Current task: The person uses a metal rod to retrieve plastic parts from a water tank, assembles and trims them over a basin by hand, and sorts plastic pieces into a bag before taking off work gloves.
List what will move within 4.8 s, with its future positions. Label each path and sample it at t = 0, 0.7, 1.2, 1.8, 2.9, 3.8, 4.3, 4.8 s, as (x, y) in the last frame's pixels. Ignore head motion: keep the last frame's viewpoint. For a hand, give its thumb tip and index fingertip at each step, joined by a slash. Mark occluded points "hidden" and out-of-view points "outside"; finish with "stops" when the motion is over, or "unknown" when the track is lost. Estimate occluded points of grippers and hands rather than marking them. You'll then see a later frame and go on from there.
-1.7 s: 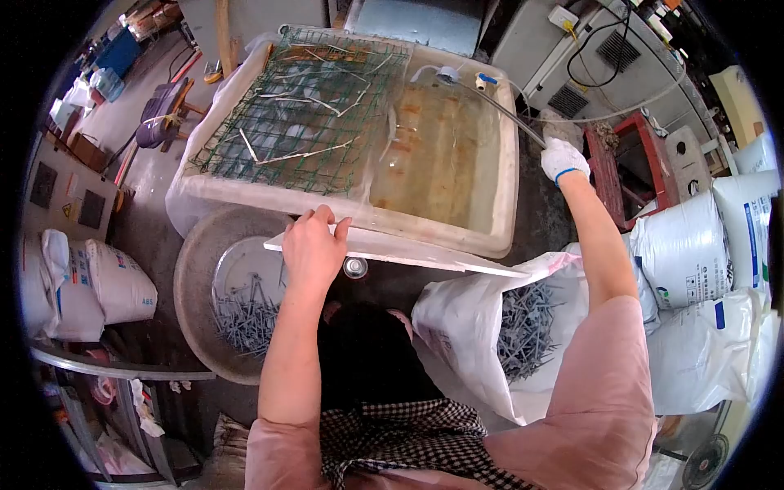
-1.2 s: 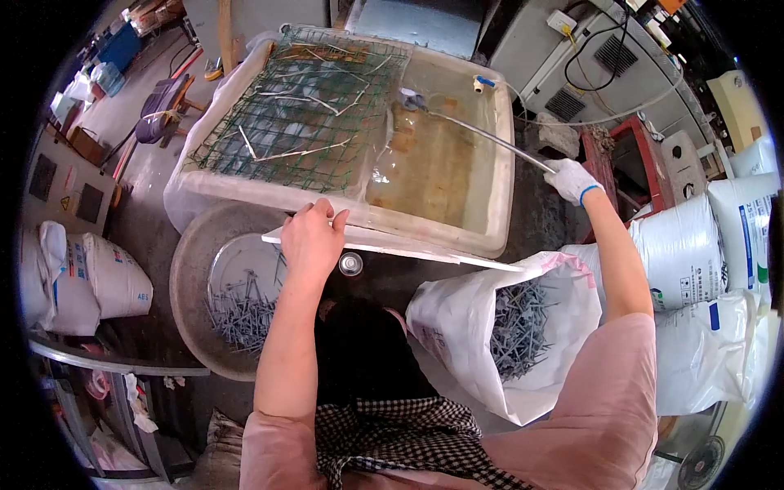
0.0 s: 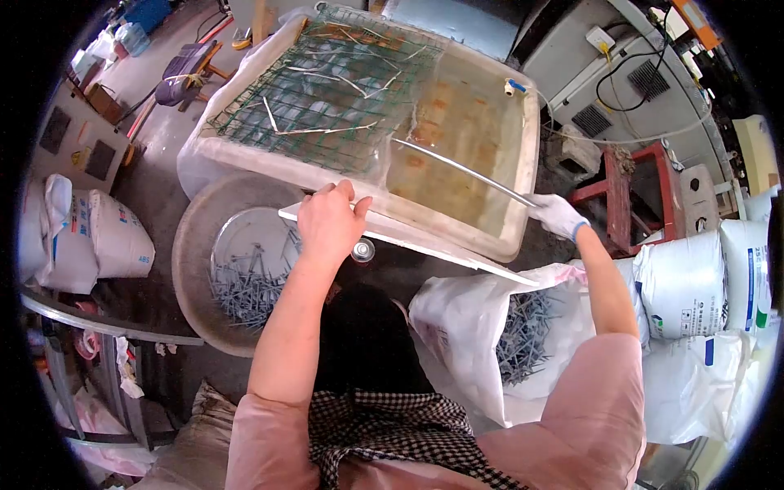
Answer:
long metal rod: (466, 170) (460, 151) (439, 139) (465, 186) (461, 172) (452, 166) (444, 166) (446, 161)
right hand: (531, 213)/(521, 202) (514, 197)/(511, 191) (482, 172)/(480, 164) (541, 227)/(545, 227) (536, 227)/(538, 229) (518, 210)/(521, 208) (504, 209)/(503, 201) (499, 206)/(500, 204)

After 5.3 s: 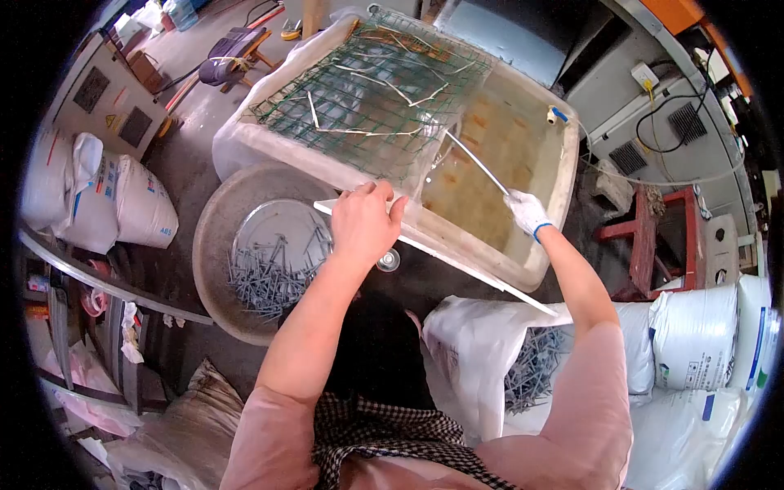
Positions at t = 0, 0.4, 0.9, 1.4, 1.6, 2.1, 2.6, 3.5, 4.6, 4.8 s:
long metal rod: (474, 158) (456, 146) (492, 153) (461, 131) (458, 128) (481, 149) (451, 139) (573, 213) (551, 282) (551, 282)
white foam board: (436, 252) (434, 248) (440, 248) (437, 248) (435, 248) (434, 249) (436, 246) (434, 255) (444, 229) (457, 228)
left hand: (401, 199)/(385, 203) (408, 189)/(394, 195) (408, 191)/(393, 198) (410, 187)/(398, 191) (410, 184)/(401, 190) (406, 189)/(395, 198) (408, 184)/(396, 192) (391, 189)/(379, 176) (424, 204)/(428, 181) (446, 191)/(441, 173)
right hand: (506, 198)/(507, 196) (477, 175)/(476, 172) (517, 200)/(518, 195) (474, 151)/(473, 153) (466, 144)/(467, 142) (511, 184)/(510, 175) (467, 161)/(467, 156) (657, 315)/(660, 299) (595, 334)/(603, 310) (595, 334)/(602, 312)

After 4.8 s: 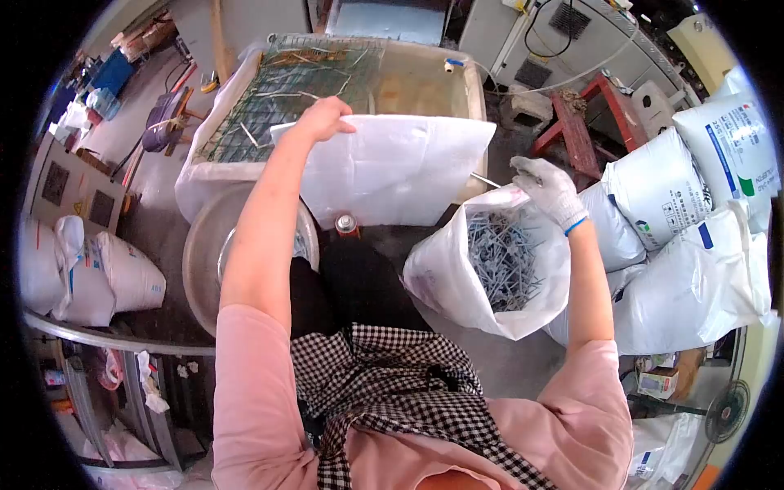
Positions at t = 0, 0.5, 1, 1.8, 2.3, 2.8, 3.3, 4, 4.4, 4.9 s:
left hand: (353, 129)/(346, 120) (352, 134)/(344, 86) (305, 172)/(280, 145) (324, 184)/(304, 169) (337, 202)/(323, 190) (342, 228)/(333, 215) (351, 226)/(347, 222) (349, 216)/(340, 200) (374, 180)/(363, 167) (489, 203)/(476, 218)
right hand: (519, 181)/(517, 162) (497, 207)/(499, 193) (487, 274)/(496, 256) (509, 266)/(515, 260) (465, 282)/(489, 253) (471, 271)/(489, 252) (460, 257)/(464, 248) (483, 270)/(490, 262) (522, 213)/(522, 198) (510, 245)/(485, 230)

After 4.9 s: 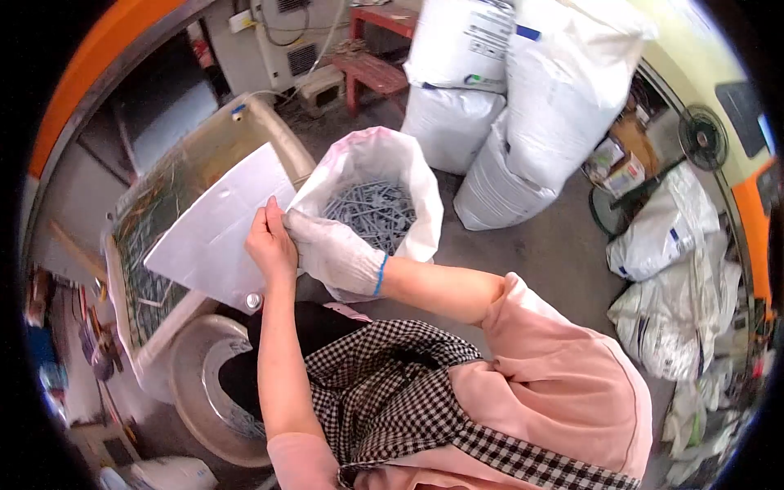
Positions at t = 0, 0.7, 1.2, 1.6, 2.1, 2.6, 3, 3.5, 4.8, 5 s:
white work glove with blue cuff: (336, 254) (391, 246) (398, 246) (416, 241) (429, 242) (446, 261) (356, 230) (435, 209) (419, 228) (419, 228)
left hand: (272, 200)/(281, 218) (339, 171)/(341, 183) (345, 175)/(345, 191) (325, 161)/(324, 180) (365, 180)/(350, 205) (420, 211)/(408, 222) (342, 181)/(338, 192) (414, 166)/(409, 179) (399, 271)/(391, 275) (397, 269)/(391, 271)
right hand: (294, 216)/(273, 224) (353, 222)/(344, 206) (367, 206)/(347, 200) (418, 186)/(367, 193) (441, 167)/(363, 206) (429, 229)/(400, 232) (467, 254)/(441, 245) (460, 212)/(464, 209) (450, 213)/(448, 211) (450, 219)/(452, 216)

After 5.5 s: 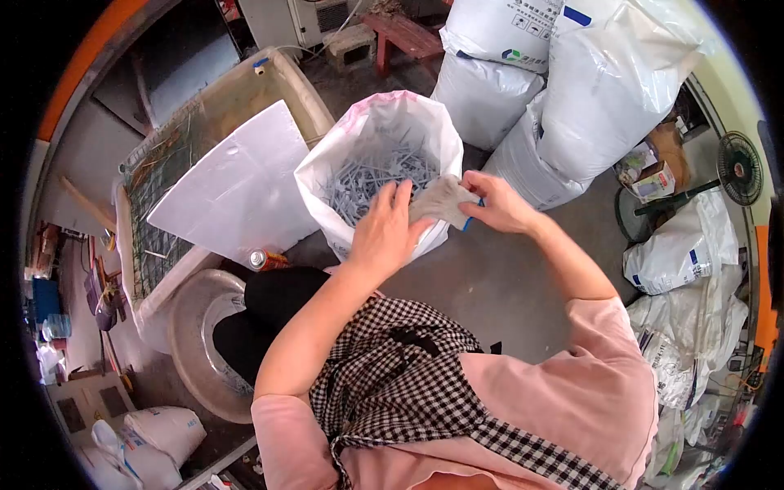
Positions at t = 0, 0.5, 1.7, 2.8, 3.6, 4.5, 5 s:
white work glove with blue cuff: (442, 202) (476, 200) (446, 195) stops
left hand: (425, 224)/(407, 184) (397, 197)/(379, 165) (429, 212)/(436, 196) (388, 221)/(370, 197) (230, 271)/(217, 267) (240, 278)/(240, 271) (240, 277)/(240, 269)
right hand: (464, 208)/(461, 193) (478, 166)/(463, 171) (450, 171)/(452, 167) (452, 136)/(450, 107) (229, 281)/(206, 272) (242, 285)/(243, 279) (244, 286)/(245, 279)

